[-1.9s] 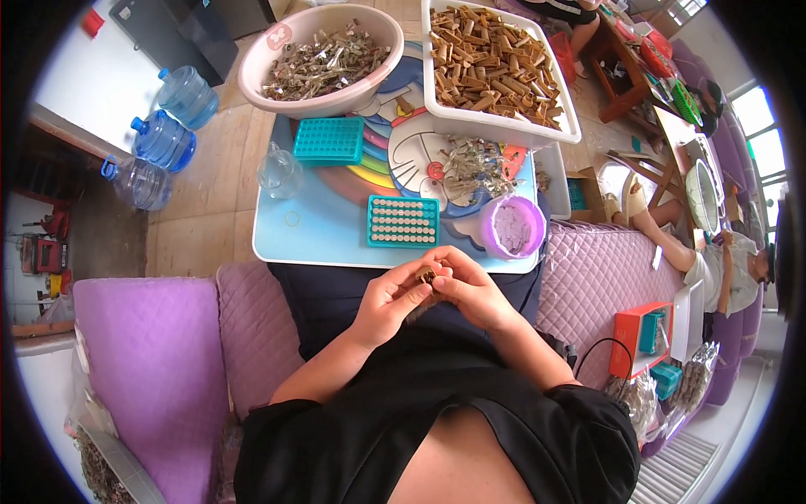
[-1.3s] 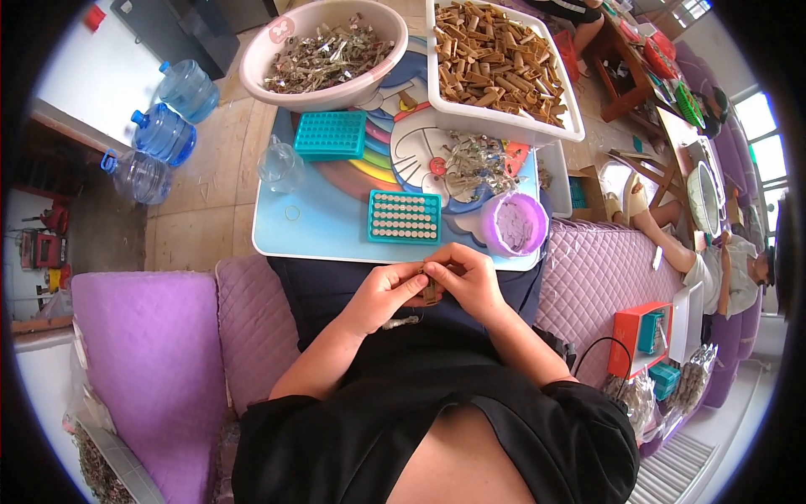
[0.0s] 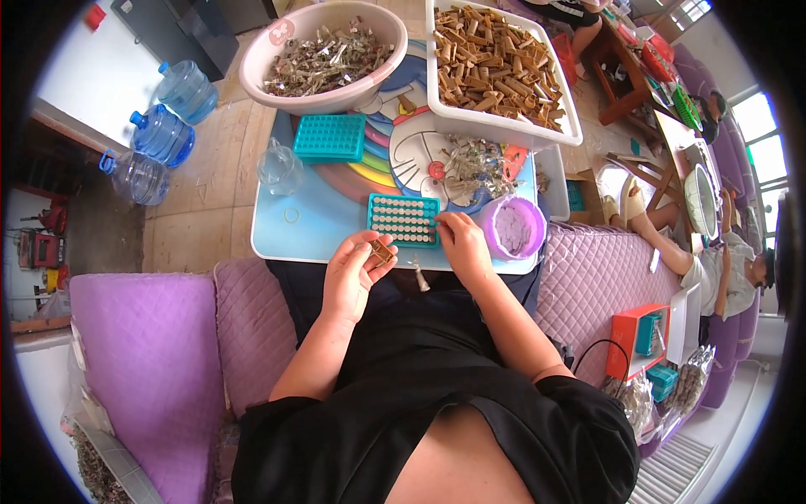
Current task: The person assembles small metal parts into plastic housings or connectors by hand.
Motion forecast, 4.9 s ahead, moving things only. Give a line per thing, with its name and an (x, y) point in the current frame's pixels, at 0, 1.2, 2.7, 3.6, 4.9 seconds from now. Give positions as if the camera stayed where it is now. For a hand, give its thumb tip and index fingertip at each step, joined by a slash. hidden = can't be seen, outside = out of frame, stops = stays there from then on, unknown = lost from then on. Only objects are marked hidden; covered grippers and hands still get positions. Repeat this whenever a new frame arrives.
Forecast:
brown plastic housing with wired light: (379, 252) (388, 260) (398, 262) (397, 257) (406, 253)
left hand: (366, 246)/(375, 236) (375, 251)/(385, 242) (389, 253)/(397, 242) (396, 257)/(397, 239) (392, 250)/(402, 233)
right hand: (435, 233)/(437, 219) (428, 223)/(429, 214) (440, 227)/(437, 217) (407, 255)/(408, 244) (411, 240)/(403, 228)

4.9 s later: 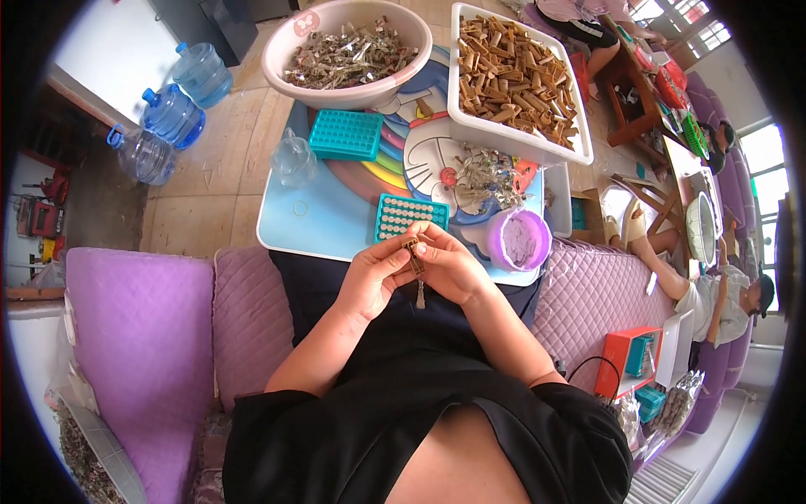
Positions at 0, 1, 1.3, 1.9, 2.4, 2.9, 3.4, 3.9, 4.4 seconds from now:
brown plastic housing with wired light: (414, 256) (397, 247) (407, 248) (419, 257) (416, 250) (406, 252) (410, 260) (416, 255) (413, 265)
brown plastic cover half: hidden hidden (439, 231) (437, 244) (421, 249) (408, 252) (413, 259) stops
left hand: (401, 251)/(412, 236) (385, 244)/(396, 232) (393, 242)/(406, 228) (405, 253)/(415, 236) (416, 261)/(417, 237) (418, 263)/(416, 239) (420, 270)/(417, 242) (425, 261)/(424, 239) (411, 270)/(411, 252)
right hand: (422, 244)/(414, 231) (512, 103)/(515, 95) (446, 224)/(439, 207) (434, 260)/(433, 242) (420, 268)/(426, 246) (411, 274)/(410, 253) (422, 280)/(431, 239) (420, 255)/(416, 229) (426, 283)/(426, 258)

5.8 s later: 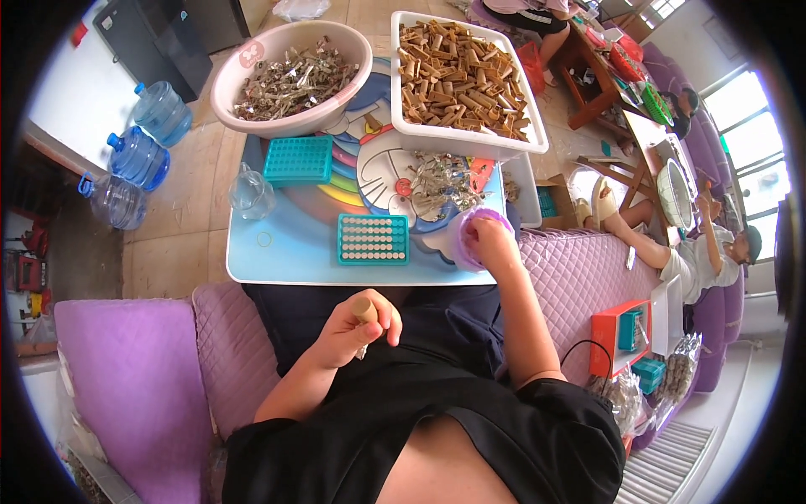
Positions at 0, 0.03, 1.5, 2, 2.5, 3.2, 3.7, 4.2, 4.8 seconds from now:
brown plastic housing with wired light: (364, 312) (365, 312) (386, 279) (387, 277) (441, 313) hidden hidden hidden hidden
brown plastic cover half: (366, 310) (367, 310) (387, 278) (388, 276) (442, 310) hidden hidden hidden hidden
left hand: (381, 335)/(381, 329) (380, 332)/(383, 328) (393, 290)/(390, 257) (394, 287)/(401, 261) (408, 322)/(440, 308) (391, 293)/(413, 286) (390, 295)/(409, 284) (368, 281)/(389, 274) (346, 254)/(359, 237)
right hand: (470, 240)/(473, 231) (470, 238)/(472, 230) (405, 286)/(407, 278) (405, 276)/(406, 270) (468, 314)/(457, 288) (557, 179)/(554, 174) (497, 93)/(496, 84) (487, 99)/(490, 95) (378, 269)/(371, 257)

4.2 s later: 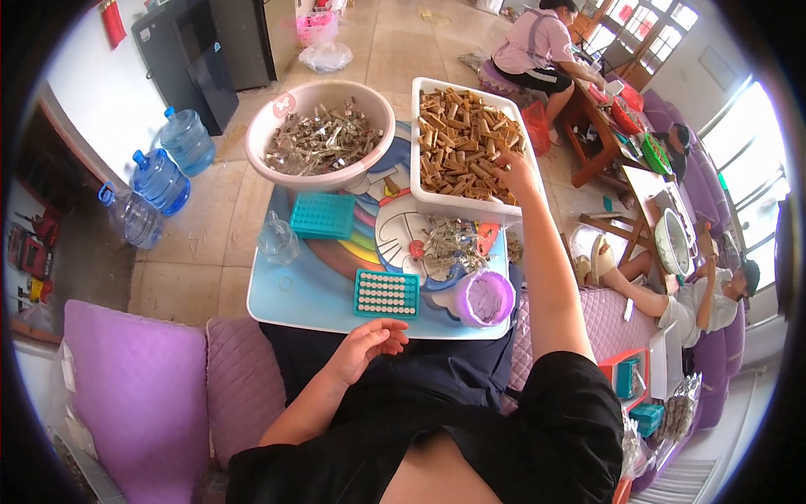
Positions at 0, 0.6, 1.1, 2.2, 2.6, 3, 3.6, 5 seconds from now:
brown plastic housing half: hidden (378, 304) (378, 317) (378, 322) (366, 320) (369, 323) (373, 323) (383, 315)
left hand: (384, 331)/(403, 325) (366, 305)/(378, 291) (368, 313)/(378, 300) (371, 317)/(381, 304) (357, 313)/(370, 303) (360, 315)/(373, 306) (363, 316)/(375, 306) (402, 315)/(403, 310)
right hand: (498, 168)/(501, 164) (395, 320)/(390, 310) (447, 241)/(447, 237) (425, 247)/(427, 241) (454, 203)/(449, 205) (465, 198)/(458, 199) (430, 284)/(436, 284) (423, 332)/(427, 324)

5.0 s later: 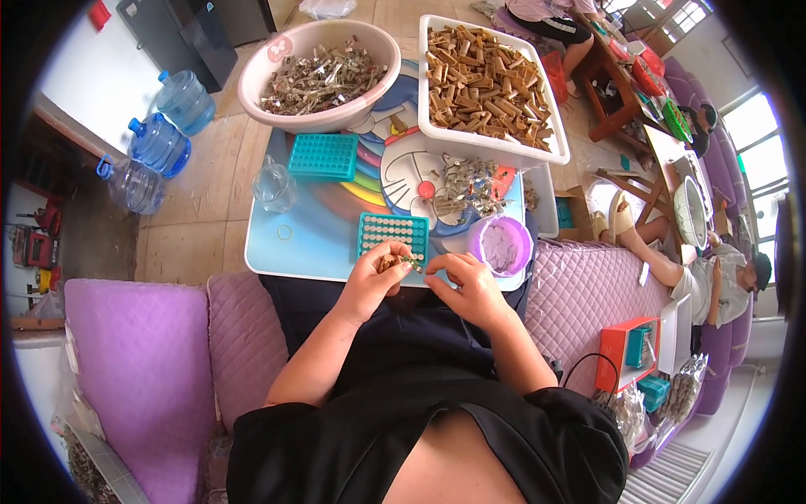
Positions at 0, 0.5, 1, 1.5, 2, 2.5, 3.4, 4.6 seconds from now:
brown plastic housing half: (387, 263) (391, 268) (388, 267) (389, 267) (391, 271) (399, 256) (407, 264) (379, 255)
small wired light with metal contacts: (414, 266) (413, 263) (415, 260) (417, 259) (424, 270) (426, 268) (434, 309) (402, 273)
left hand: (408, 264)/(409, 258) (414, 270)/(412, 259) (414, 266)/(416, 257) (413, 260)/(415, 258) (421, 272)/(421, 264) (394, 251)/(407, 237) (403, 268)/(410, 249) (365, 248)/(373, 241)
right hand: (430, 282)/(435, 274) (426, 274)/(433, 269) (423, 272)/(428, 263) (420, 272)/(426, 263) (434, 267)/(429, 272) (432, 264)/(429, 263) (408, 288)/(401, 254) (423, 241)/(423, 227)

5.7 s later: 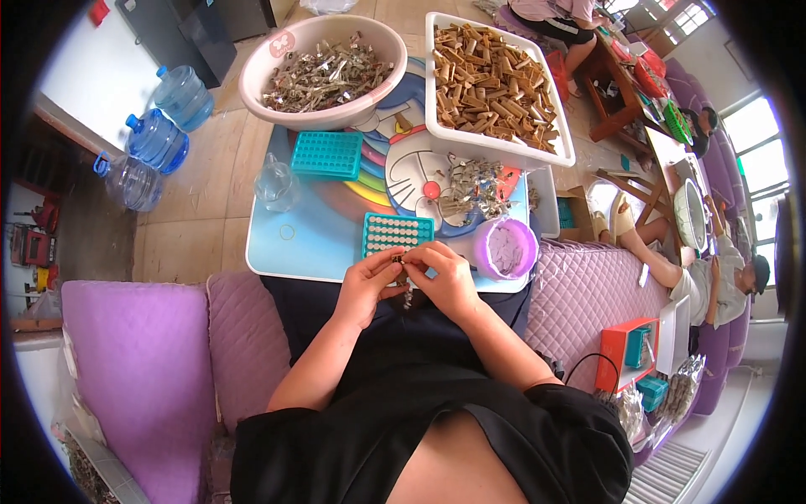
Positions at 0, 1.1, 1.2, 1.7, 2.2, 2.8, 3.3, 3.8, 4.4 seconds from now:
brown plastic housing half: (401, 267) (398, 273) (394, 272) (393, 269) (396, 264) (403, 273) (389, 266) (382, 249) (398, 254)
small wired light with metal contacts: (408, 295) (403, 300) (405, 304) (401, 301) (396, 294) (402, 298) (401, 290) (397, 273) (406, 283)
left hand: (397, 265)/(402, 249) (393, 263)/(402, 253) (390, 262)/(400, 253) (391, 261)/(398, 248) (401, 272)/(400, 250) (395, 274)/(404, 256) (376, 263)/(385, 246) (366, 248)/(375, 229) (393, 262)/(394, 239)
right hand: (411, 266)/(411, 255) (422, 221)/(420, 213) (420, 224)/(417, 217) (419, 246)/(420, 236) (412, 266)/(409, 256) (410, 268)/(411, 257) (461, 106)/(464, 104) (436, 173)/(433, 157) (411, 270)/(409, 241)

